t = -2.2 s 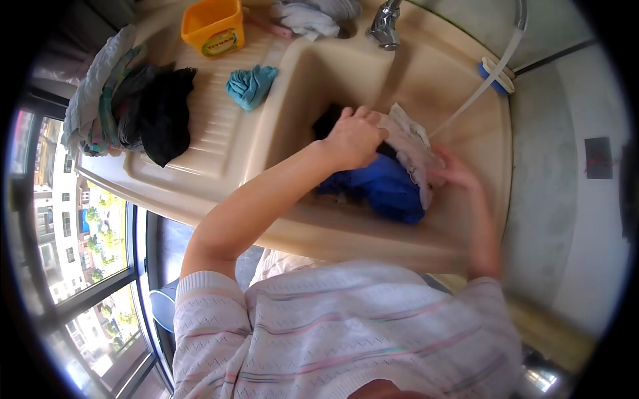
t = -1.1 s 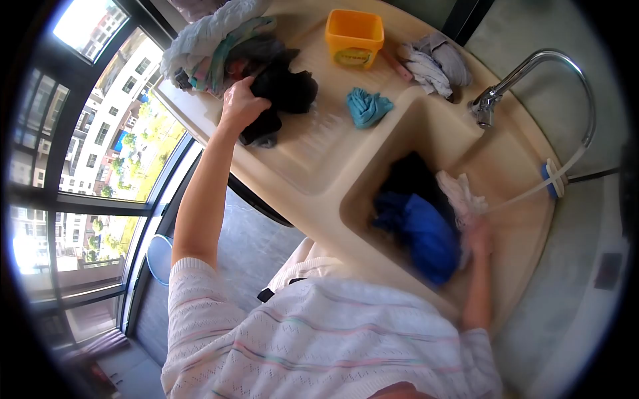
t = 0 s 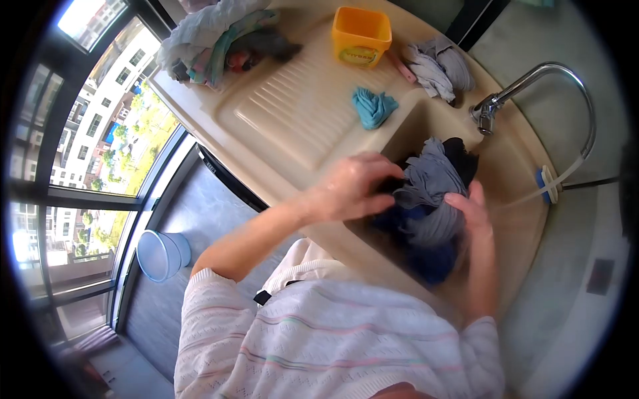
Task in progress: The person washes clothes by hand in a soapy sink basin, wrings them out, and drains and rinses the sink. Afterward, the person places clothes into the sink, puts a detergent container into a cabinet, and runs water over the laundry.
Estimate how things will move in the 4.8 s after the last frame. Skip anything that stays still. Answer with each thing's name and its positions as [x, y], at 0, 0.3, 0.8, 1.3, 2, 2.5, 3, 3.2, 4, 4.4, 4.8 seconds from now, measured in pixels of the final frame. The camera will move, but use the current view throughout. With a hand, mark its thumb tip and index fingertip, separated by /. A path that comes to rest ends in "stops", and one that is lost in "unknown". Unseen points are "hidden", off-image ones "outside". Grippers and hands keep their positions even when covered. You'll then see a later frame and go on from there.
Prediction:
black garment: [458, 162] [424, 173] [452, 180] [452, 180] [452, 180] [452, 180] [452, 180] [452, 180] hidden hidden hidden
pastel plaid and white clothes bundle: [215, 38] [215, 38] [224, 38] [289, 85] [432, 199] [428, 200] [428, 188] stops
red patterned and blue-gray clothes bundle: [258, 50] [258, 50] [258, 50] [258, 50] [258, 50] [322, 86] [478, 190] [498, 219] [475, 236] hidden hidden
gray, beige and white clothes bundle: hidden hidden hidden [210, 46] [210, 46] [210, 46] [210, 46] [210, 46] [215, 49] [224, 53] [252, 83]
left hand: [386, 201]/[398, 170] [259, 45]/[253, 12] [225, 45]/[210, 33] [274, 138]/[271, 116] [365, 115]/[361, 77] [308, 85]/[302, 82] [410, 228]/[423, 211] [410, 233]/[423, 220] [233, 50]/[221, 25] [212, 47]/[197, 44] [193, 48]/[190, 50]
right hand: [446, 192]/[442, 169] [421, 200]/[433, 168] [417, 200]/[427, 176] [383, 159]/[368, 117] [442, 236]/[453, 205] [444, 230]/[452, 204] [437, 205]/[418, 174] [470, 244]/[469, 219] [476, 244]/[485, 222] [450, 191]/[449, 178] [252, 71]/[278, 67]

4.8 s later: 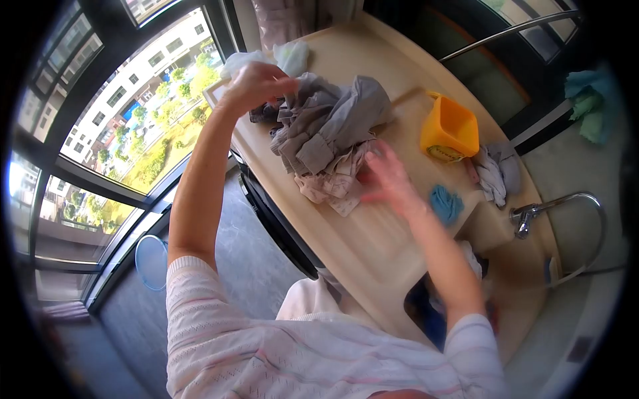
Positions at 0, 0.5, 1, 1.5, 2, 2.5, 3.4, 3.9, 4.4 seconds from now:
gray, beige and white clothes bundle: [321, 135] [327, 135] [391, 216] [480, 292] [469, 300] [450, 286] stops
yellow detergent container: [449, 130] [449, 130] [449, 130] [449, 130] [449, 130] [449, 133] [417, 166] [415, 166] [402, 200]
left hand: [300, 92]/[285, 88] [293, 97]/[293, 93] [388, 265]/[386, 228] [477, 284]/[482, 273] [460, 289]/[464, 282] [445, 125]/[437, 117] [389, 153]/[389, 152] [394, 162]/[391, 155] [379, 241]/[365, 210]
right hand: [372, 157]/[379, 147] [361, 130]/[359, 134] [452, 221]/[429, 196] [506, 314]/[512, 296] [496, 342]/[503, 327] [501, 318]/[506, 307] [466, 157]/[444, 148] [430, 188]/[434, 171] [436, 221]/[431, 216]

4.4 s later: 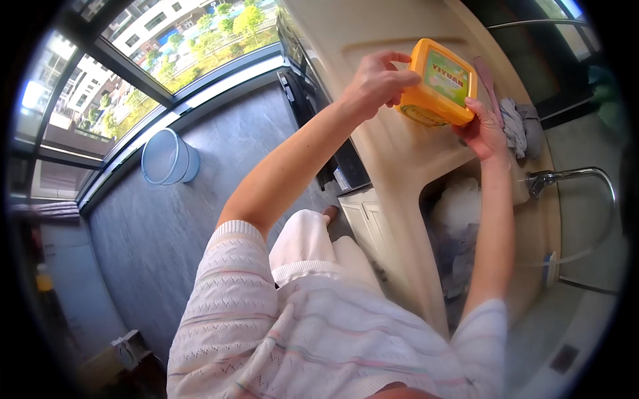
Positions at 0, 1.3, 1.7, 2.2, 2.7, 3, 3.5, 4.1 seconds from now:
yellow detergent container: [437, 84] [343, 305] [354, 306] [347, 264] [368, 225] [378, 218] hidden hidden
white cabinet door: [357, 221] [357, 221] [364, 234] [320, 233] [297, 228] [299, 234] [339, 240] [356, 229]
left hand: [418, 79]/[408, 64] [345, 274]/[350, 264] [359, 286]/[360, 274] [301, 269]/[301, 260] [286, 251]/[285, 244] [284, 248]/[284, 240] [306, 273]/[307, 266] [308, 285]/[314, 276]
right hand: [467, 98]/[462, 100] [348, 315]/[354, 315] [358, 315]/[362, 316] [351, 270]/[352, 273] [369, 230]/[370, 234] [372, 227]/[374, 228] [336, 284]/[337, 281] [334, 295]/[336, 287]

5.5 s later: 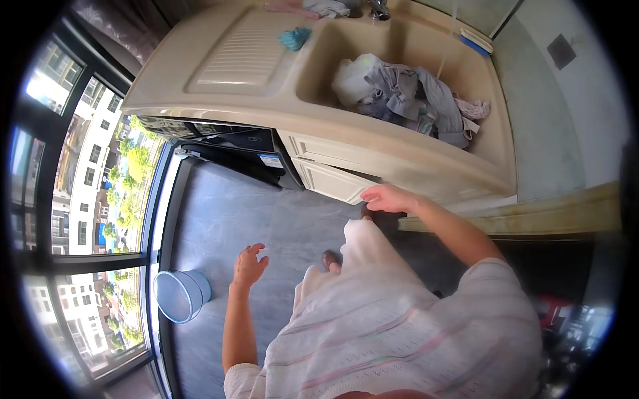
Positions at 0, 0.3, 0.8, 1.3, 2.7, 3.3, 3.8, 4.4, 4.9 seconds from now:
left hand: [266, 258]/[262, 246] [306, 135]/[308, 113] [436, 59]/[437, 47] [450, 32]/[446, 30] [422, 80]/[418, 70] [423, 80]/[422, 68] [448, 105]/[443, 95] [443, 110]/[443, 103] [441, 112]/[442, 103]
right hand: [371, 205]/[363, 194] [424, 82]/[415, 72] [412, 82]/[414, 75] [434, 40]/[431, 44] [426, 71]/[420, 70] [426, 73]/[421, 71] [423, 77]/[418, 77] stops

